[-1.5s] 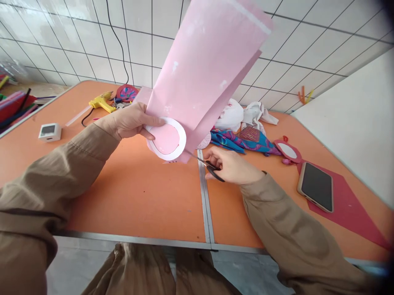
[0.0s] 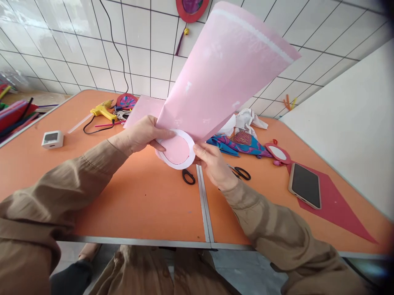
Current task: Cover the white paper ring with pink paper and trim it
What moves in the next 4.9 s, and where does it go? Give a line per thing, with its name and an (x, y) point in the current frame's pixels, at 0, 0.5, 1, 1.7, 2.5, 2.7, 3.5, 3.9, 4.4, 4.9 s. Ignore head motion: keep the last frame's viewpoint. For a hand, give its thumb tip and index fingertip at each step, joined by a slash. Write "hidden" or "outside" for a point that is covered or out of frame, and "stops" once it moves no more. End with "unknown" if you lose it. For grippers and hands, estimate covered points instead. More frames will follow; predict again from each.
folded pink paper sheet: (215, 78) (196, 93) (196, 103) (185, 128) (185, 133) (184, 133) (185, 123) (186, 125) (197, 115) (199, 110)
left hand: (181, 136)/(177, 133) (181, 136)/(172, 141) unknown
right hand: (192, 145)/(185, 151) (185, 140)/(190, 149) (187, 140)/(186, 144) (189, 140)/(196, 149) (188, 142)/(195, 151) (187, 144)/(195, 153) (186, 145)/(190, 152) (186, 143)/(185, 147) stops

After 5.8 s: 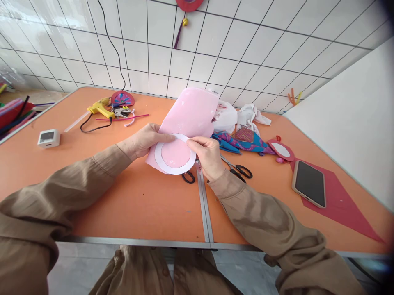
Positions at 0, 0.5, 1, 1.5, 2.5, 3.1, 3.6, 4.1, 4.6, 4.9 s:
folded pink paper sheet: (185, 127) (183, 130) (176, 123) (166, 120) (156, 107) (167, 121) (167, 130) (172, 120) (166, 125) (166, 117)
white paper ring: (175, 153) (175, 154) (169, 147) (164, 131) (155, 121) (159, 136) (158, 134) (162, 140) (157, 136) (160, 133)
black-handled scissors: (188, 175) (188, 175) (188, 175) (185, 167) (185, 173) (214, 148) (203, 152) (200, 150) (200, 166) (181, 176)
left hand: (179, 139)/(177, 138) (178, 139)/(176, 139) (175, 132)/(171, 133) (162, 112)/(161, 113) (153, 104)/(152, 105) (160, 118)/(157, 119) (158, 115)/(158, 113) (164, 122)/(162, 121) (159, 118)/(157, 119) (159, 116)/(157, 118)
right hand: (186, 141)/(185, 145) (185, 142)/(184, 147) (191, 135)/(190, 151) (190, 173)/(188, 171) (196, 179)/(186, 175) (220, 174)/(201, 158) (210, 164)/(198, 158) (206, 168)/(194, 160) (206, 179)/(195, 168) (191, 181)/(190, 181)

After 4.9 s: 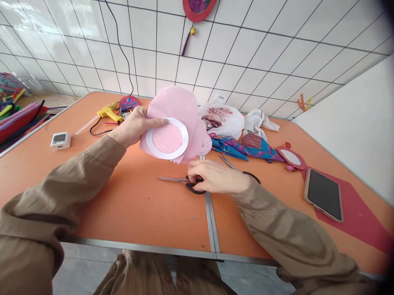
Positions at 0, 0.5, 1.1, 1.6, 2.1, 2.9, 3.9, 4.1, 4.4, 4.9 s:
folded pink paper sheet: (173, 122) (181, 120) (186, 130) (187, 142) (188, 138) (185, 138) (186, 142) (184, 139) (184, 137) (184, 141)
white paper ring: (167, 138) (184, 144) (190, 151) (192, 155) (192, 153) (190, 155) stops
left hand: (166, 121)/(164, 122) (175, 128)/(176, 126) (182, 137)/(183, 135) (183, 139)/(187, 138) (186, 139)/(187, 137) (185, 137)/(186, 137) (186, 141)/(186, 141) (186, 141)/(185, 141) (185, 140)/(184, 141) (186, 147)/(188, 140)
right hand: (197, 187)/(195, 186) (202, 140)/(201, 141) (202, 139)/(200, 145) (203, 139)/(202, 146) (203, 139)/(202, 144) (201, 141)/(200, 147) stops

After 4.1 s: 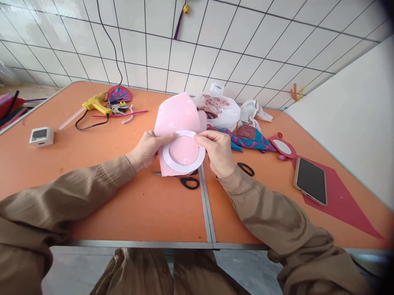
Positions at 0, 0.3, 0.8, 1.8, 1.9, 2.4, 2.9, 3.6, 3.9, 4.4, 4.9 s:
right hand: (194, 136)/(194, 143) (194, 136)/(193, 142) (194, 136)/(194, 143) (190, 141)/(206, 150) (190, 141)/(207, 150) (190, 142)/(208, 149) (189, 141)/(206, 150) (189, 139)/(201, 150) (190, 141)/(201, 151) stops

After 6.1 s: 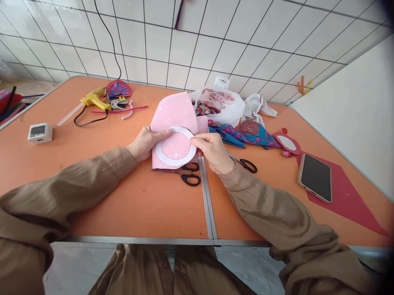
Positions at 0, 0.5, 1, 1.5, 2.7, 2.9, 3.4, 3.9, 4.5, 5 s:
folded pink paper sheet: (175, 128) (175, 128) (176, 129) (175, 129) (175, 115) (175, 115) (172, 118) (173, 119) (172, 120) (170, 126)
white paper ring: (176, 146) (176, 146) (176, 146) (175, 145) (170, 137) (170, 135) (169, 134) (169, 132) (168, 135) (164, 131)
black-handled scissors: (181, 173) (181, 173) (181, 173) (181, 173) (180, 181) (175, 185) (169, 194) (168, 207) (183, 183) (211, 130)
left hand: (175, 130)/(176, 128) (175, 130)/(175, 128) (173, 130)/(175, 127) (174, 131)/(174, 130) (169, 121)/(168, 120) (169, 120)/(168, 119) (167, 118)/(164, 118) (166, 115)/(165, 115) (166, 117)/(165, 115) (162, 113)/(163, 113)
right hand: (190, 140)/(197, 151) (189, 139)/(198, 151) (189, 139)/(200, 151) (189, 140)/(198, 151) (192, 184)/(183, 178) (190, 185)/(180, 183) (183, 198)/(162, 196) (181, 204)/(162, 206) (190, 200)/(174, 186) (210, 147)/(204, 132)

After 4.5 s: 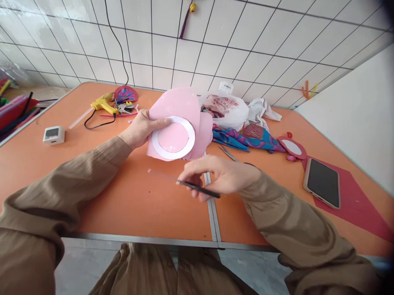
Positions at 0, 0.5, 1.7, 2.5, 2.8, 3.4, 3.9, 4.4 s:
white paper ring: (174, 138) (170, 134) (182, 138) (183, 141) (183, 142) stops
black-handled scissors: (188, 184) (215, 134) (181, 175) stops
left hand: (172, 120)/(170, 119) (168, 117)/(169, 117) (176, 124)/(176, 121) (178, 127)/(178, 126) stops
right hand: (195, 201)/(179, 187) (215, 150)/(208, 135) (191, 134)/(198, 148) (187, 144)/(196, 154) (188, 141)/(199, 150) stops

